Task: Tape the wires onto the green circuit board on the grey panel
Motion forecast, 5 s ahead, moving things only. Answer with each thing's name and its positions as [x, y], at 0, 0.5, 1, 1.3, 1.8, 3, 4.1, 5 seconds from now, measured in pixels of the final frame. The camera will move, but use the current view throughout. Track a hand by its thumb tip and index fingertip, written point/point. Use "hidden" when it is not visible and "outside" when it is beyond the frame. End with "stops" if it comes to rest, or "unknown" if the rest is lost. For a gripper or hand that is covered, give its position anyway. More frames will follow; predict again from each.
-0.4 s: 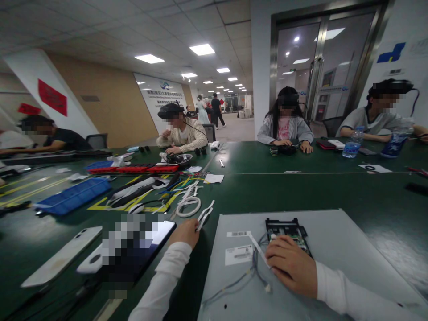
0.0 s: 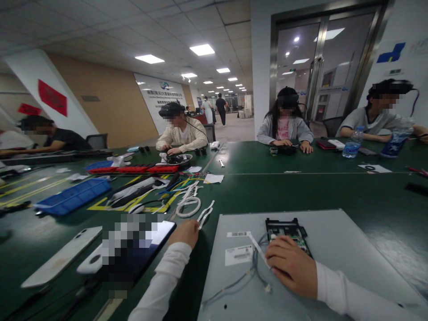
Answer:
white tape strip: [203, 215] [203, 215] [202, 215] [202, 214] [206, 210] [260, 242] [311, 264] [312, 265]
left hand: [196, 229]/[198, 229] [197, 226]/[199, 229] [197, 221]/[197, 224] [196, 218]/[197, 220] [200, 214]/[201, 214] [246, 249]/[251, 247] [300, 271]/[300, 271] [299, 273]/[299, 274]
right hand: [275, 271]/[269, 271] [276, 271]/[269, 271] [276, 271]/[268, 271] [276, 271]/[269, 271] [276, 271]/[268, 270] [280, 248]/[274, 239] [328, 258]/[321, 250] [327, 261]/[323, 262]

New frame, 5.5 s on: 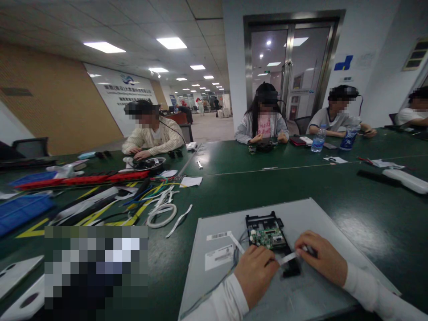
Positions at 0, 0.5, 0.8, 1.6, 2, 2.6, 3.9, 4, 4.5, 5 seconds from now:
white tape strip: [179, 220] [179, 220] [179, 220] [179, 220] [179, 220] [179, 220] [183, 217] [185, 215] [220, 208] [248, 214]
left hand: [278, 268]/[278, 268] [279, 270]/[279, 270] [277, 274]/[281, 271] [277, 273]/[280, 270] [278, 273]/[279, 271] [276, 272]/[275, 274] [179, 219]/[179, 220] [180, 217]/[181, 219] [215, 211]/[217, 211] [243, 218]/[245, 218]
right hand: [300, 251]/[298, 253] [300, 251]/[298, 253] [300, 251]/[297, 252] [301, 250]/[296, 246] [301, 248]/[296, 244] [301, 250]/[296, 246] [301, 251]/[295, 246] [301, 251]/[295, 245] [298, 241]/[292, 235] [260, 207]/[257, 203]

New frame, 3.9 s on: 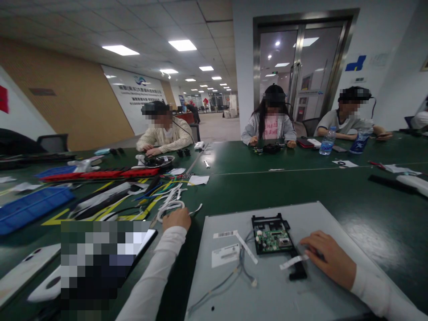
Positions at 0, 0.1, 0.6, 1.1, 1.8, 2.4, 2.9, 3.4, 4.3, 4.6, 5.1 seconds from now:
white tape strip: [191, 213] [193, 211] [228, 206] [256, 213] [257, 218] [256, 217] [258, 215] [258, 217] stops
left hand: [188, 215]/[187, 215] [188, 213]/[189, 215] [222, 208]/[224, 209] [249, 217]/[251, 217] [248, 218]/[251, 218] [248, 219]/[250, 219] [252, 223]/[255, 219] [252, 226]/[254, 226] [249, 227]/[252, 227] stops
right hand: [308, 253]/[301, 248] [308, 253]/[301, 247] [304, 243]/[298, 237] [267, 207]/[264, 203] [264, 212]/[262, 210] [266, 219]/[262, 213] [268, 211]/[266, 209] [268, 211]/[267, 209] [268, 211]/[268, 210] [268, 211]/[266, 211] [269, 212]/[265, 214]

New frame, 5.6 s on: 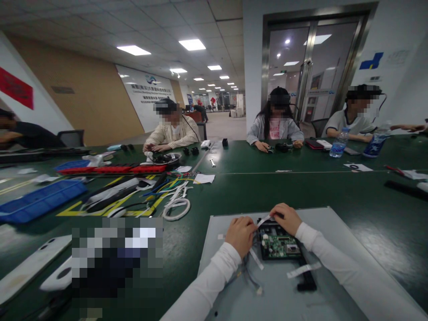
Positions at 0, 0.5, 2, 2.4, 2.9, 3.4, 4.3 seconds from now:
left hand: [252, 232]/[259, 231] [251, 231]/[255, 234] [240, 232]/[250, 238] stops

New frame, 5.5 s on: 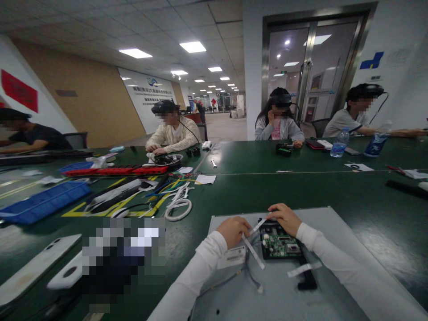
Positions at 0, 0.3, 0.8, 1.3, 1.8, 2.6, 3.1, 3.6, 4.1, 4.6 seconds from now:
left hand: [240, 233]/[251, 238] [243, 233]/[253, 237] [245, 234]/[256, 235] [248, 234]/[258, 234] [250, 234]/[259, 232] [247, 234]/[255, 236] [242, 235]/[251, 240] stops

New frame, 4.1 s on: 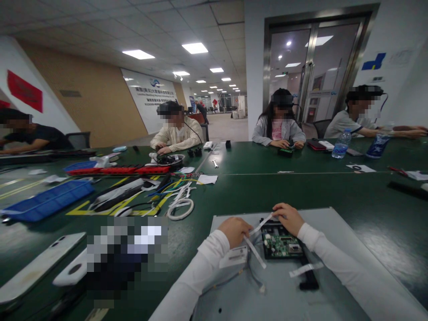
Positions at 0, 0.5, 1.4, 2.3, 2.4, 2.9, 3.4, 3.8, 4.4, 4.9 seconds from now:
left hand: [242, 234]/[250, 240] [242, 234]/[250, 240] [244, 234]/[253, 238] [251, 234]/[261, 231] [251, 234]/[260, 231] [250, 234]/[259, 234] [249, 234]/[257, 235] [248, 234]/[256, 235] [251, 233]/[260, 231] [251, 233]/[260, 231]

